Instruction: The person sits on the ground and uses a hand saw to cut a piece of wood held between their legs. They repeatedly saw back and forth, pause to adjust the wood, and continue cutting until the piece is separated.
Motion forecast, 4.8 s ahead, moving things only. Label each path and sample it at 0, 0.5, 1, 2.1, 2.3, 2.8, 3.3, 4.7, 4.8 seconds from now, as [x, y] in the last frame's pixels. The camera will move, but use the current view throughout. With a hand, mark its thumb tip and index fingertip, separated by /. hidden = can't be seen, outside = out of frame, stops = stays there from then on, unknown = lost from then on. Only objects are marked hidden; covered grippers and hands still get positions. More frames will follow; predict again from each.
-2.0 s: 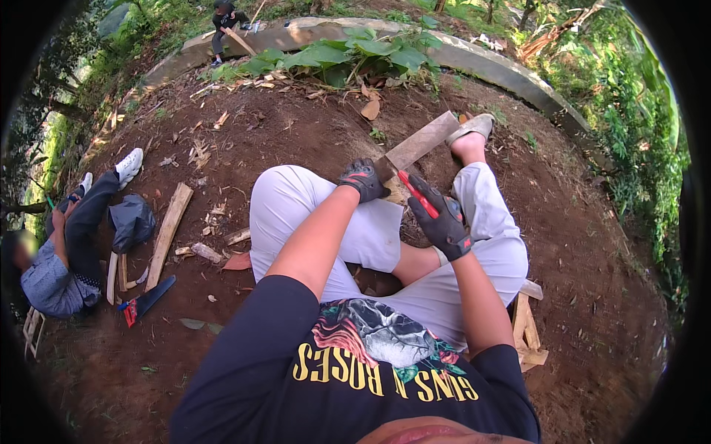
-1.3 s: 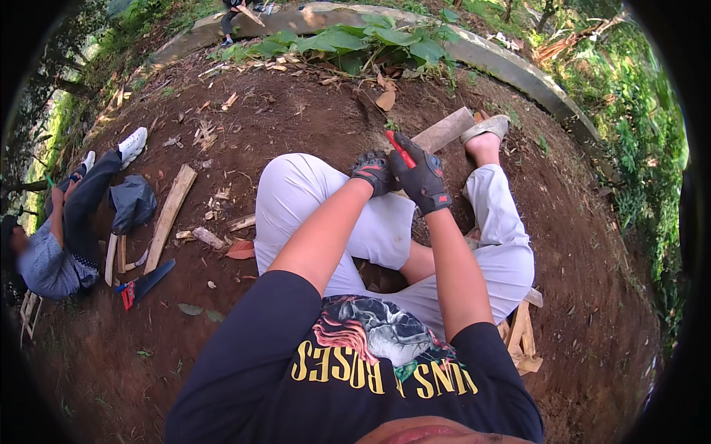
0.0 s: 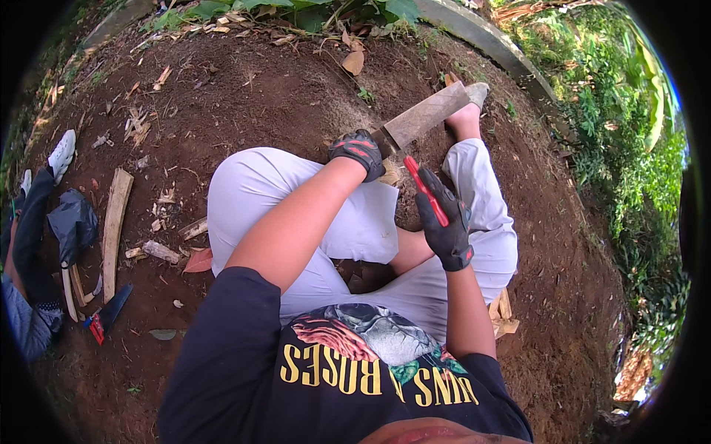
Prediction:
red-handled hand saw: [408, 161] [407, 161] [433, 216] [439, 232] [386, 135] [446, 238] [442, 238] [368, 108] [369, 113]
right hand: [419, 200]/[423, 174] [422, 197]/[425, 171] [449, 261]/[452, 236] [454, 281]/[458, 259] [403, 174]/[403, 149] [457, 279]/[461, 255] [467, 287]/[467, 263] [383, 144]/[382, 122] [386, 149]/[384, 126]

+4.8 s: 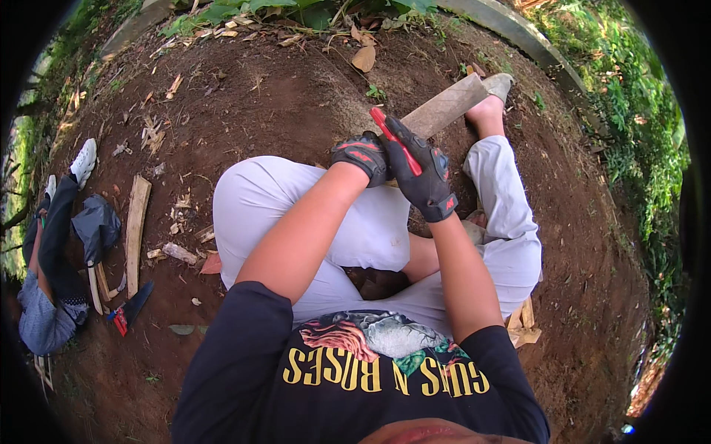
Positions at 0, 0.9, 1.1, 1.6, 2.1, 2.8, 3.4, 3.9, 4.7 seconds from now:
red-handled hand saw: [377, 113] [384, 125] [411, 171] [405, 169] [435, 227] [409, 173] [384, 130] [435, 227] [433, 216]
flat wooden plank: [433, 114] [423, 118] [423, 121] [416, 122] [409, 122] stops
left hand: [393, 171]/[386, 152] [385, 164]/[363, 143] [442, 100]/[412, 69] [450, 113]/[425, 89] [446, 108]/[423, 85] [447, 107]/[421, 88] [449, 111]/[423, 93] [448, 109]/[421, 88] [446, 108]/[421, 87]
right hand: [396, 152]/[394, 127] [397, 165]/[397, 130] [421, 216]/[424, 184] [415, 224]/[421, 190] [448, 283]/[451, 257] [419, 222]/[422, 192] [392, 178]/[390, 151] [446, 278]/[451, 249] [443, 269]/[448, 238]

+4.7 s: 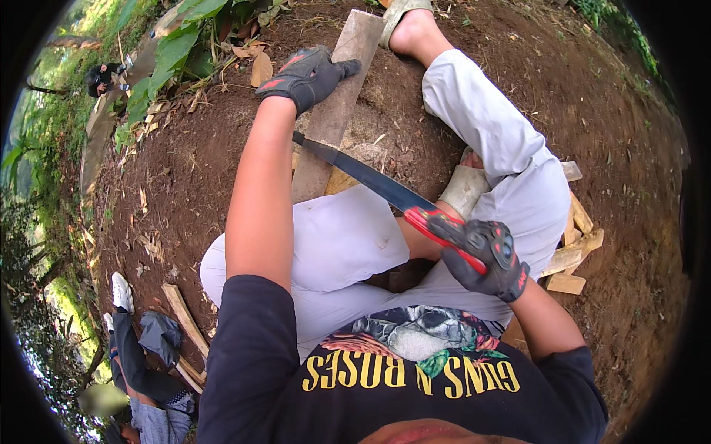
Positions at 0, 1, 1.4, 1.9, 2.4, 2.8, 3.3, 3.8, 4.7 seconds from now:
red-handled hand saw: [402, 201] [313, 156] [433, 234] [433, 215] [310, 151] [304, 149] [448, 243] [332, 160] [457, 197]
flat wooden plank: [334, 104] [347, 100] [334, 104] [338, 106] [350, 103] [349, 100] [342, 101] [345, 105] [339, 109]
left hand: [359, 67]/[326, 60] [369, 64]/[341, 66] [361, 60]/[330, 65] [365, 64]/[336, 67] [372, 64]/[343, 65] [370, 67]/[344, 64] [364, 65]/[342, 59] stops
right hand: [442, 252]/[429, 220] [357, 198]/[339, 167] [470, 293]/[461, 260] [497, 266]/[484, 235] [343, 178]/[323, 148] [315, 171]/[299, 143] [497, 308]/[492, 278] [370, 202]/[351, 171] [496, 264]/[497, 228]

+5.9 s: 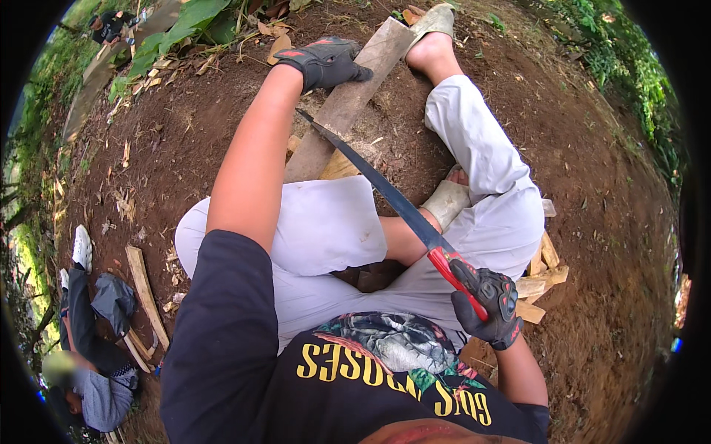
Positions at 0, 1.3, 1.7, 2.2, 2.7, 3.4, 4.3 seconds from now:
red-handled hand saw: [418, 224] [364, 172] [353, 161] [379, 184] [340, 145] [305, 127] [341, 151]
right hand: [453, 291]/[451, 261] [392, 222]/[382, 198] [388, 211]/[380, 180] [409, 234]/[399, 200] [360, 183]/[350, 146] [318, 159]/[304, 122] [372, 193]/[360, 159]

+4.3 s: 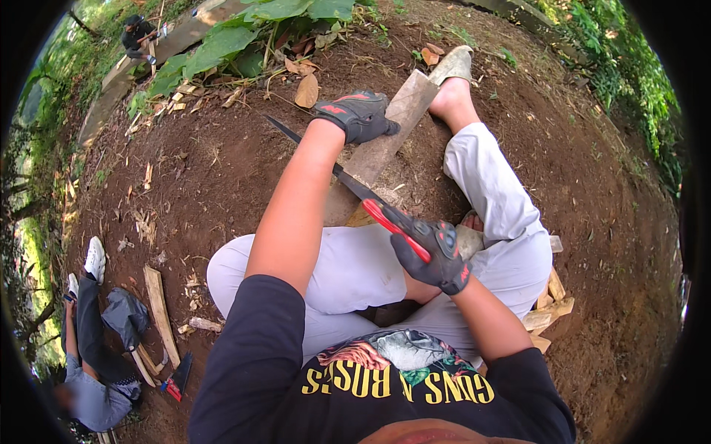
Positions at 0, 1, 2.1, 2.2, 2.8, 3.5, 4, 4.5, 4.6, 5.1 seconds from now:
red-handled hand saw: [368, 200] [452, 255] [395, 235] [403, 234] [406, 256] [377, 201] [375, 203] [463, 301] [475, 297] [437, 290]
flat wooden plank: [378, 150] [371, 148] [354, 118] [365, 115] [385, 131] [388, 131] [384, 128] [388, 134] stops
left hand: [393, 127]/[380, 110] [389, 124]/[378, 105] [358, 187]/[325, 159] [358, 187]/[328, 159] [367, 198]/[335, 161] [373, 201]/[341, 160] [367, 189]/[332, 156] [373, 198]/[332, 164] stops
right hand: [395, 239]/[386, 209] [487, 310]/[484, 284] [423, 256]/[418, 230] [423, 257]/[419, 231] [419, 285]/[420, 254] [385, 230]/[382, 198] [390, 236]/[389, 201] [479, 341]/[487, 319] [487, 338]/[499, 313] [451, 329]/[456, 305]

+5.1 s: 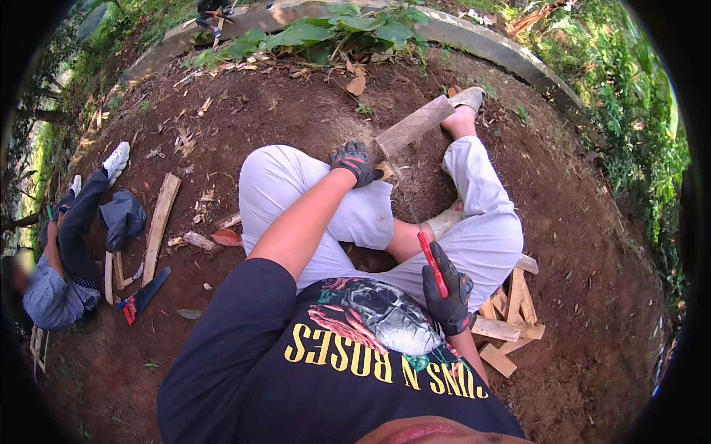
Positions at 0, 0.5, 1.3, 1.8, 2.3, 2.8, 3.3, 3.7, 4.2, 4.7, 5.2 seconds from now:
red-handled hand saw: [419, 228] [374, 141] [433, 238] [375, 144] [412, 200] [384, 162] [394, 179] [425, 236] [363, 131] [433, 237] [374, 143]
right hand: [425, 271]/[433, 245] [381, 164]/[382, 144] [440, 280]/[448, 252] [381, 169]/[384, 147] [420, 236]/[426, 209] [391, 194]/[394, 168] [401, 217]/[406, 190] [431, 286]/[439, 257] [368, 153]/[370, 133] [441, 279]/[448, 252] [382, 169]/[382, 145]

